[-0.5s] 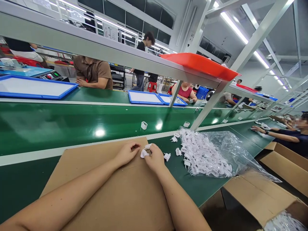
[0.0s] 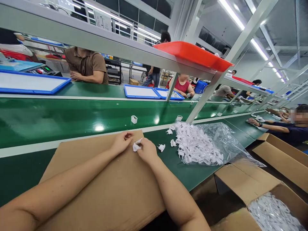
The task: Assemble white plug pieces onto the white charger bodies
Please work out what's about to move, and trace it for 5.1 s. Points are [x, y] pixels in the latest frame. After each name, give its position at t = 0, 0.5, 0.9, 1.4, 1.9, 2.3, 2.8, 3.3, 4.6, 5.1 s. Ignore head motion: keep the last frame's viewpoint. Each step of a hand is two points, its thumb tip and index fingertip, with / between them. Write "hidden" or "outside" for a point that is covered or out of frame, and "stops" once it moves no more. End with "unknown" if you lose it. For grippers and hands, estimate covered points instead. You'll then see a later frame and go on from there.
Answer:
white charger body: [134, 119] [132, 124] [136, 146] [122, 144] [117, 143] [125, 144] [131, 134] hidden [75, 128] [75, 128]
white plug piece: [136, 147] [137, 143] [141, 139] [141, 145] [136, 143] [135, 144] hidden hidden hidden hidden
white charger body: [179, 118] [179, 118] [179, 118] [179, 118] [179, 118] [179, 118] [179, 118] [179, 118] [135, 145] [131, 143]
white plug piece: [162, 148] [162, 148] [162, 148] [162, 148] [162, 148] [162, 148] [154, 148] [148, 138] [145, 139] [138, 141]
left hand: [132, 138]/[133, 135] [130, 124]/[132, 120] [136, 144]/[136, 140] [135, 147]/[134, 140] [135, 149]/[136, 142] [134, 147]/[132, 148] [130, 134]/[126, 132] [132, 119]/[126, 110] [139, 148]/[138, 143] [139, 147]/[137, 145]
right hand: [140, 150]/[135, 147] [138, 144]/[139, 140] [142, 139]/[144, 131] [140, 145]/[141, 139] [137, 145]/[132, 142] [138, 146]/[131, 141] [155, 147]/[158, 139] [147, 143]/[146, 137] [143, 139]/[144, 134] [138, 141]/[138, 136]

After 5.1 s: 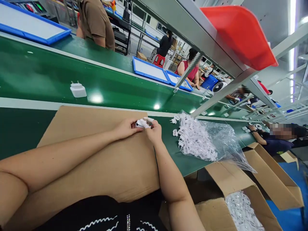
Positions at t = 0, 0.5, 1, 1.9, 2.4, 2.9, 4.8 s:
white charger body: [139, 124] [140, 124] [139, 124] [136, 127] [117, 100] outside outside
left hand: [143, 129]/[140, 126] [143, 129]/[142, 124] [143, 130]/[141, 125] [140, 130]/[139, 128] [125, 104]/[123, 102] [129, 111]/[123, 98] [140, 136]/[140, 132]
right hand: [144, 122]/[145, 118] [147, 121]/[149, 116] [147, 126]/[142, 119] [146, 129]/[140, 123] [144, 124]/[145, 117] [141, 124]/[146, 115] unknown

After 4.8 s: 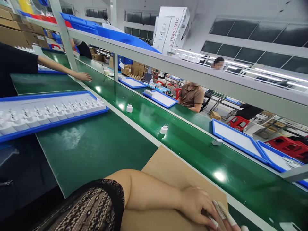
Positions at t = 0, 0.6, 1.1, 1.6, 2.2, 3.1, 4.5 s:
left hand: outside/[218, 224] outside/[220, 226] [213, 206]/[217, 201] [214, 208]/[214, 193] [215, 215]/[216, 192] [215, 219]/[219, 218] [218, 221]/[226, 218]

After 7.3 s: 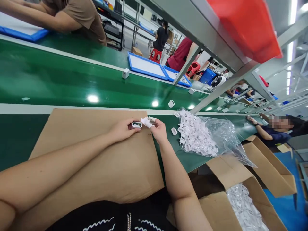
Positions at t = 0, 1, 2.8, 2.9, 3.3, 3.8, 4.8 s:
white charger body: [137, 124] [134, 125] hidden [150, 103] stops
white charger body: [171, 104] [171, 104] [171, 104] [171, 104] [130, 101] [133, 120] [141, 124]
white plug piece: [174, 131] [174, 131] [156, 125] [157, 125] [149, 127] [156, 119] [145, 124]
right hand: [146, 124]/[147, 119] [148, 124]/[144, 119] [159, 129]/[157, 125] [159, 130]/[157, 125] [146, 130]/[150, 123] [156, 121]/[157, 116] [148, 127]/[142, 121]

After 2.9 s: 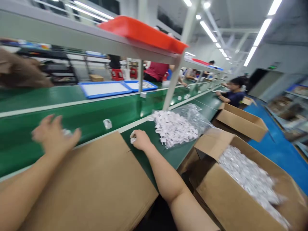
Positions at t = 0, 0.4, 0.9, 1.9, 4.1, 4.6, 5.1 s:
white charger body: [107, 124] [99, 129] [103, 151] [99, 152] [26, 146] stops
white plug piece: [133, 139] [123, 146] [125, 136] [109, 147] hidden hidden hidden
clear bag of white plug pieces: [179, 126] [179, 126] [179, 126] [179, 126] hidden [161, 126] [163, 125]
left hand: [81, 130]/[74, 119] [101, 132]/[106, 124] [114, 150]/[112, 146] [116, 151]/[115, 147] [116, 146]/[112, 137] [116, 146]/[114, 139] [117, 146]/[115, 139]
right hand: [135, 143]/[130, 140] [120, 151]/[123, 141] [126, 137]/[126, 132] [119, 147]/[110, 145] unknown

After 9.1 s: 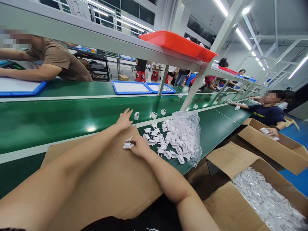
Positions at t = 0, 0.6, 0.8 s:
handful of white plug pieces: [128, 145] [133, 136] [134, 137]
white charger body: [137, 116] [124, 122] [120, 131]
left hand: [132, 122]/[132, 111] [126, 125]/[127, 120] [126, 135]/[120, 131]
right hand: [127, 147]/[126, 143] [131, 136]/[132, 133] [132, 137]/[132, 133]

